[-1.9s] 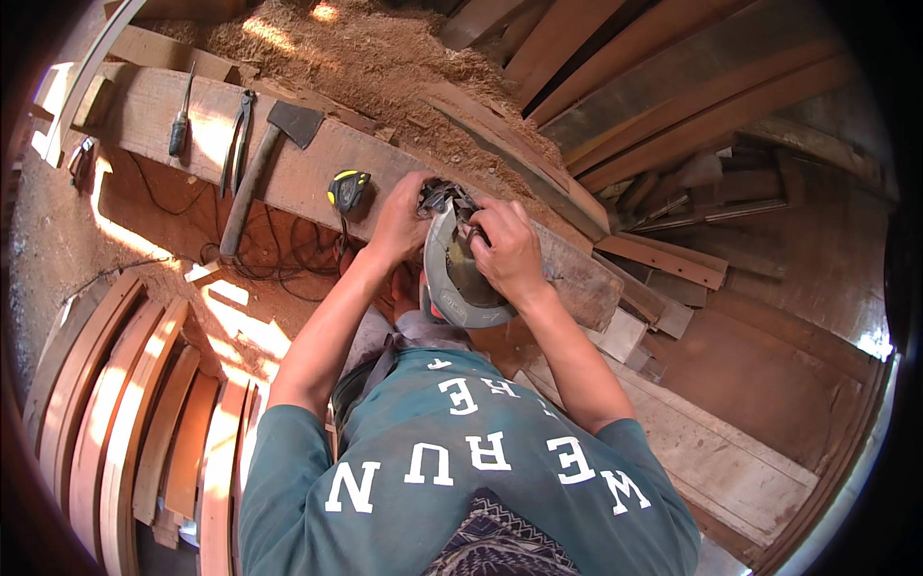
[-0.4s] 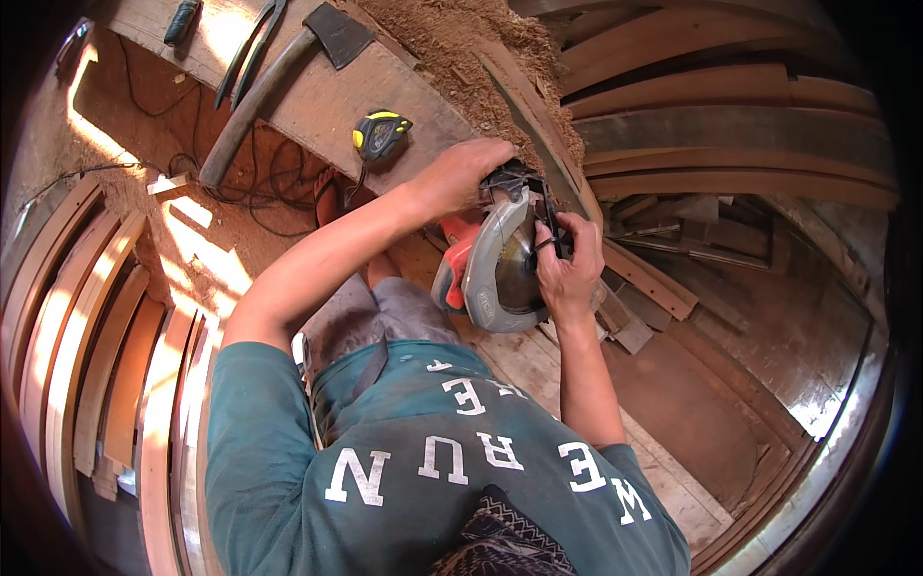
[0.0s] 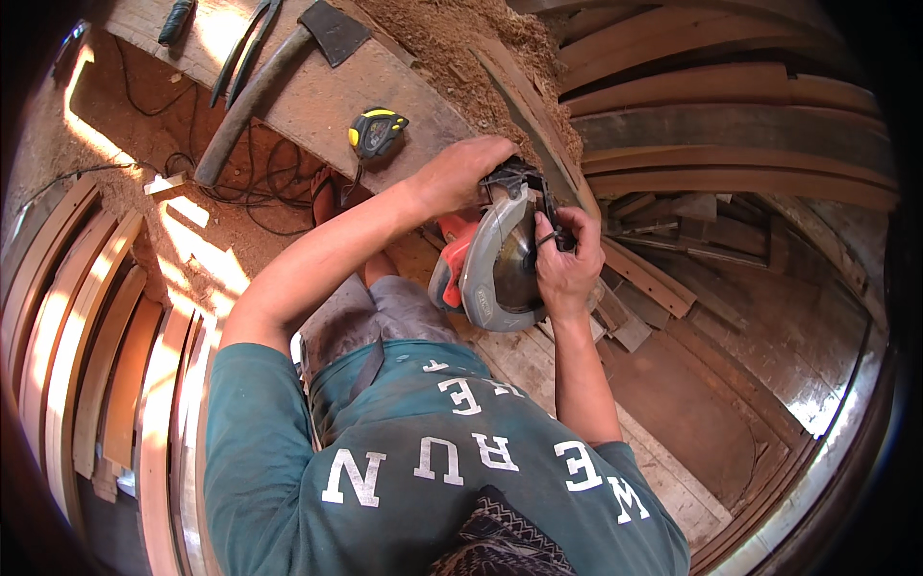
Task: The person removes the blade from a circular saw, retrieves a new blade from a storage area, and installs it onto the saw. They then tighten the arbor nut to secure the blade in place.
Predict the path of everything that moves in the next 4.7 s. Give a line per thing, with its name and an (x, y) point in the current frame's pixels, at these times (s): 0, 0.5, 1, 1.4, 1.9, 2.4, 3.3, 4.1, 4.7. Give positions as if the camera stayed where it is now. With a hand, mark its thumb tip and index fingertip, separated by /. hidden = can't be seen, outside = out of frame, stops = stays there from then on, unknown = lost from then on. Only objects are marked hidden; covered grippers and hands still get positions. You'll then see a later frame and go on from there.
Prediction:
red and grey circular saw: (496, 251) (501, 254) (514, 258) (499, 262) (504, 263) (503, 261) (499, 258) stops
small dark metal wrench: (548, 238) (577, 253) (557, 266) (541, 276) (545, 276) (544, 273) (547, 273) hidden hidden
left hand: (506, 193)/(506, 162) (508, 191)/(503, 164) (484, 199)/(485, 175) (467, 196)/(460, 178) (473, 188)/(461, 175) (473, 192)/(466, 169) (475, 192)/(464, 174) (485, 190)/(464, 173) (485, 188)/(462, 166)
right hand: (541, 220)/(558, 214) (573, 256)/(583, 239) (565, 274)/(569, 263) (550, 288)/(555, 276) (552, 287)/(559, 276) (552, 279)/(555, 273) (538, 273)/(541, 271) (533, 278)/(554, 270) (517, 254)/(549, 224)

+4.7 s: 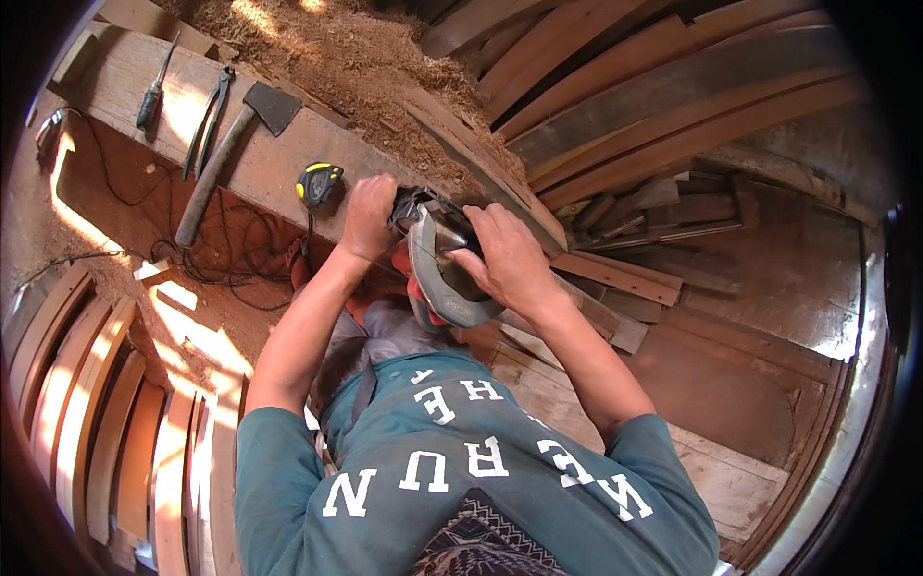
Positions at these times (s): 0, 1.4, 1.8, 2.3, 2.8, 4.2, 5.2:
red and grey circular saw: (444, 262) (440, 278) (436, 273) (444, 277) (444, 273) (439, 279) (444, 281)
left hand: (419, 212)/(393, 196) (401, 211)/(386, 203) (400, 209)/(384, 199) (399, 212)/(384, 204) (400, 214)/(385, 204) (396, 212)/(381, 205) (397, 219)/(381, 210)
right hand: (452, 256)/(474, 222) (409, 221)/(443, 220) (412, 208)/(439, 213) (432, 204)/(442, 214) (429, 200)/(442, 211) (424, 199)/(437, 211) (466, 262)/(460, 255)

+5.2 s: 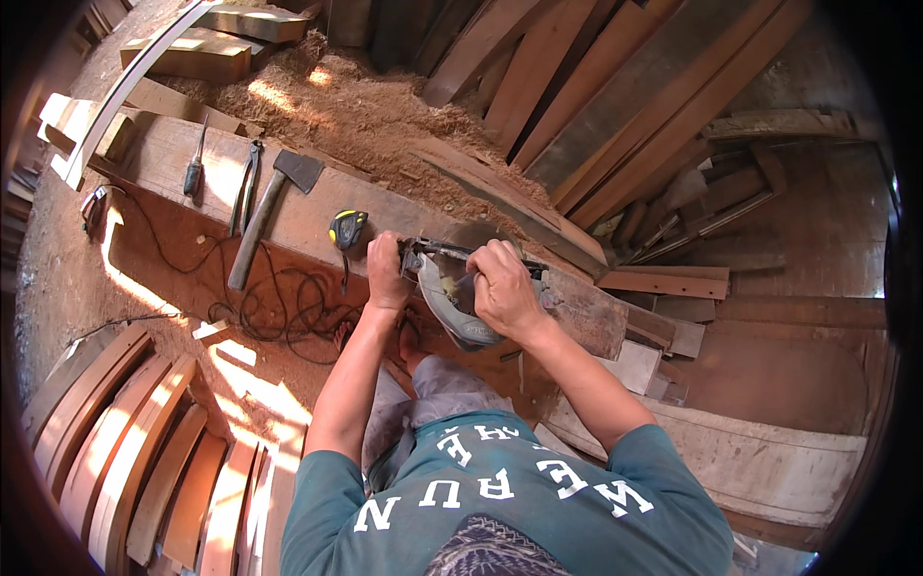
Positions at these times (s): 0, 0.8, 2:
left hand: (421, 250)/(404, 243) (413, 252)/(403, 238) (397, 417)/(402, 406)
right hand: (480, 272)/(472, 266) (450, 267)/(455, 263) (401, 401)/(397, 388)

